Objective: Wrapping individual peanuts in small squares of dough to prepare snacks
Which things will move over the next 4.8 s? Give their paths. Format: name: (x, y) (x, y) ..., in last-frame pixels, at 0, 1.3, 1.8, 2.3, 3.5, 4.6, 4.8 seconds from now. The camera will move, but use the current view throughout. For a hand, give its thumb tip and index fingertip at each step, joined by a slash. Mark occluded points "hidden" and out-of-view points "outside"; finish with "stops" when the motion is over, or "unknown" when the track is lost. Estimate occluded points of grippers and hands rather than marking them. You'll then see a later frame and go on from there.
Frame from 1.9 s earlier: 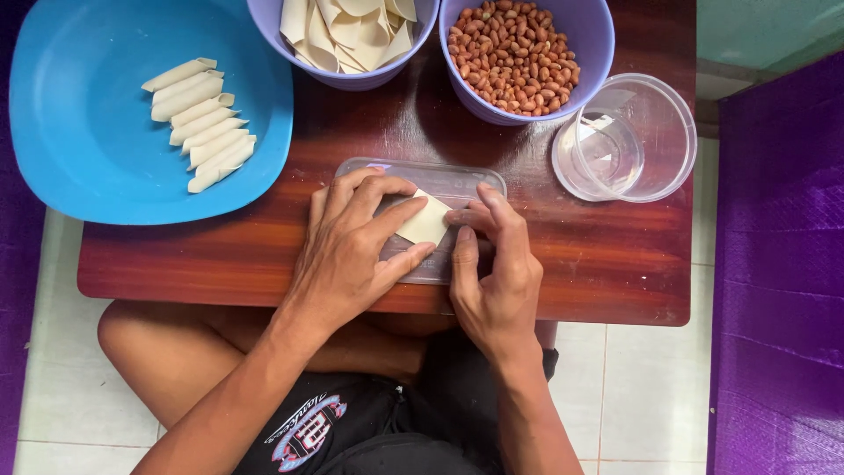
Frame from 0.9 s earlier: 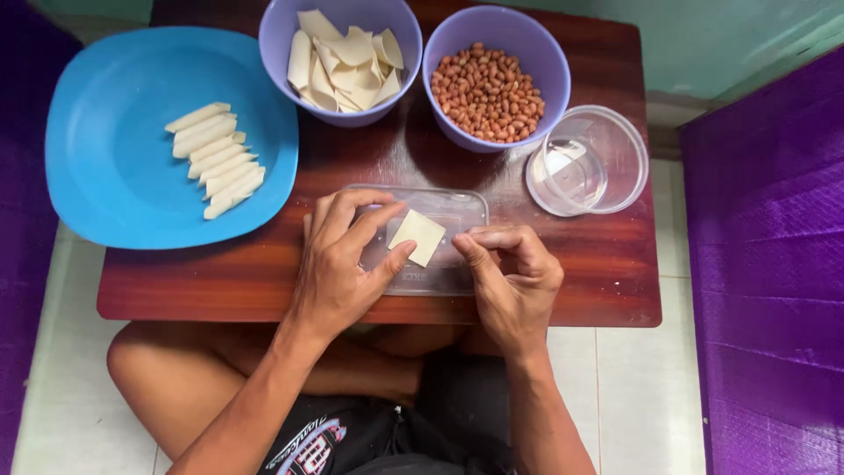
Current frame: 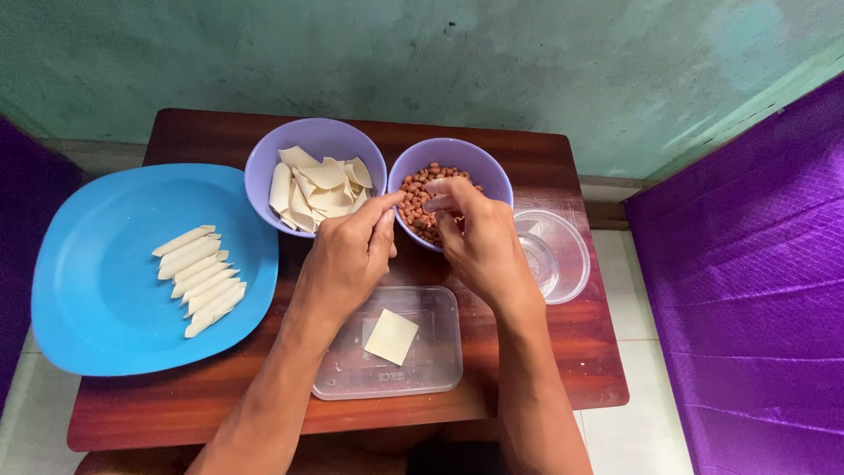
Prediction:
left hand: (388, 216)/(406, 198) (381, 252)/(391, 224) (391, 360)/(393, 342) (389, 358)/(391, 351) (396, 359)/(394, 347) (387, 363)/(385, 314) (388, 362)/(383, 311)
right hand: (441, 217)/(429, 189) (427, 292)/(420, 285) (407, 354)/(399, 321) (404, 353)/(401, 315) (417, 349)/(409, 311) (398, 353)/(396, 306) (396, 352)/(394, 308)

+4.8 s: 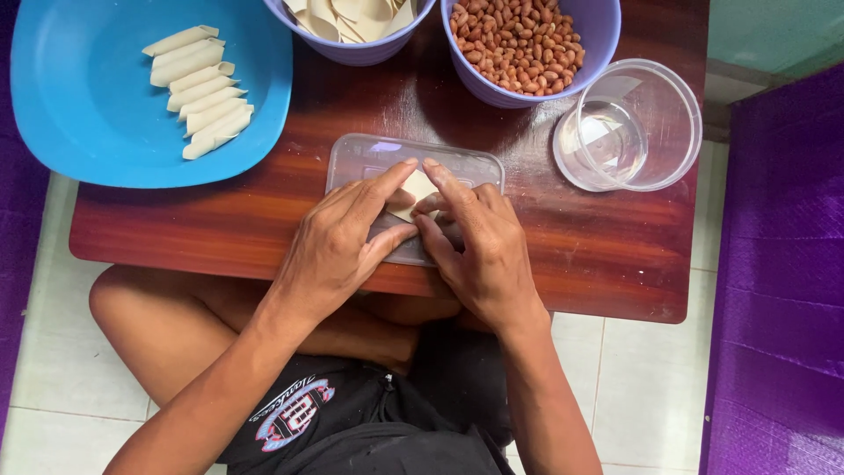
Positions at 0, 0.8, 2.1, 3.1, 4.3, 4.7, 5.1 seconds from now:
left hand: (412, 229)/(414, 163) (424, 229)/(429, 203) (404, 227)/(427, 197) (399, 220)/(422, 190) (406, 180)/(417, 189) (399, 175)/(411, 193) (406, 186)/(405, 193)
right hand: (423, 219)/(429, 161) (436, 220)/(470, 157) (424, 230)/(434, 168) (420, 227)/(427, 170) (432, 202)/(469, 137) (438, 187)/(467, 132) (438, 194)/(498, 129)

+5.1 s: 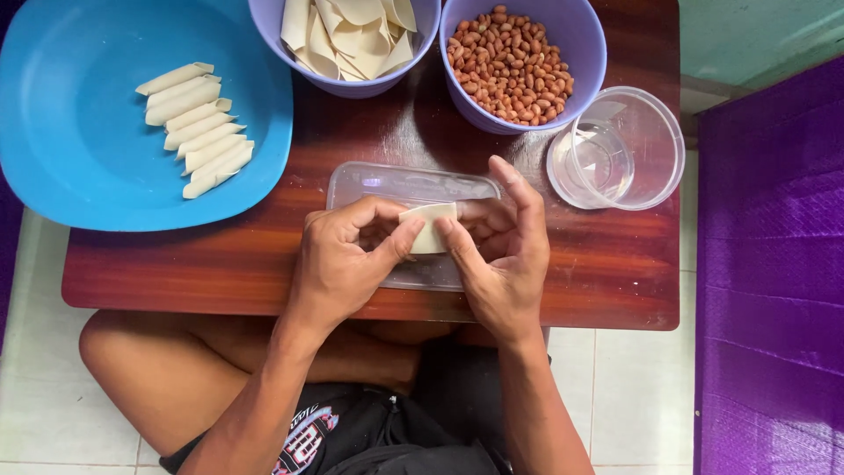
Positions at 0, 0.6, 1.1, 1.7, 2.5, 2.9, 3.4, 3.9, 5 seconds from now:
small pale dough square: (427, 228) (418, 240) (411, 261) (398, 247) (414, 258) (402, 248) (424, 253) (411, 240) (420, 253)
left hand: (416, 219)/(415, 225) (429, 226)/(411, 241) (422, 219)/(411, 235) (392, 202)/(387, 220) (428, 232)/(408, 253) (417, 227)/(399, 251) (420, 231)/(408, 255) (408, 216)/(405, 247) (431, 243)/(448, 222)
right hand: (446, 223)/(501, 160) (448, 229)/(488, 174) (429, 238)/(473, 173) (427, 243)/(474, 173) (437, 244)/(492, 181) (434, 246)/(481, 181) (454, 233)/(510, 174) (444, 239)/(508, 179) (452, 235)/(516, 175)

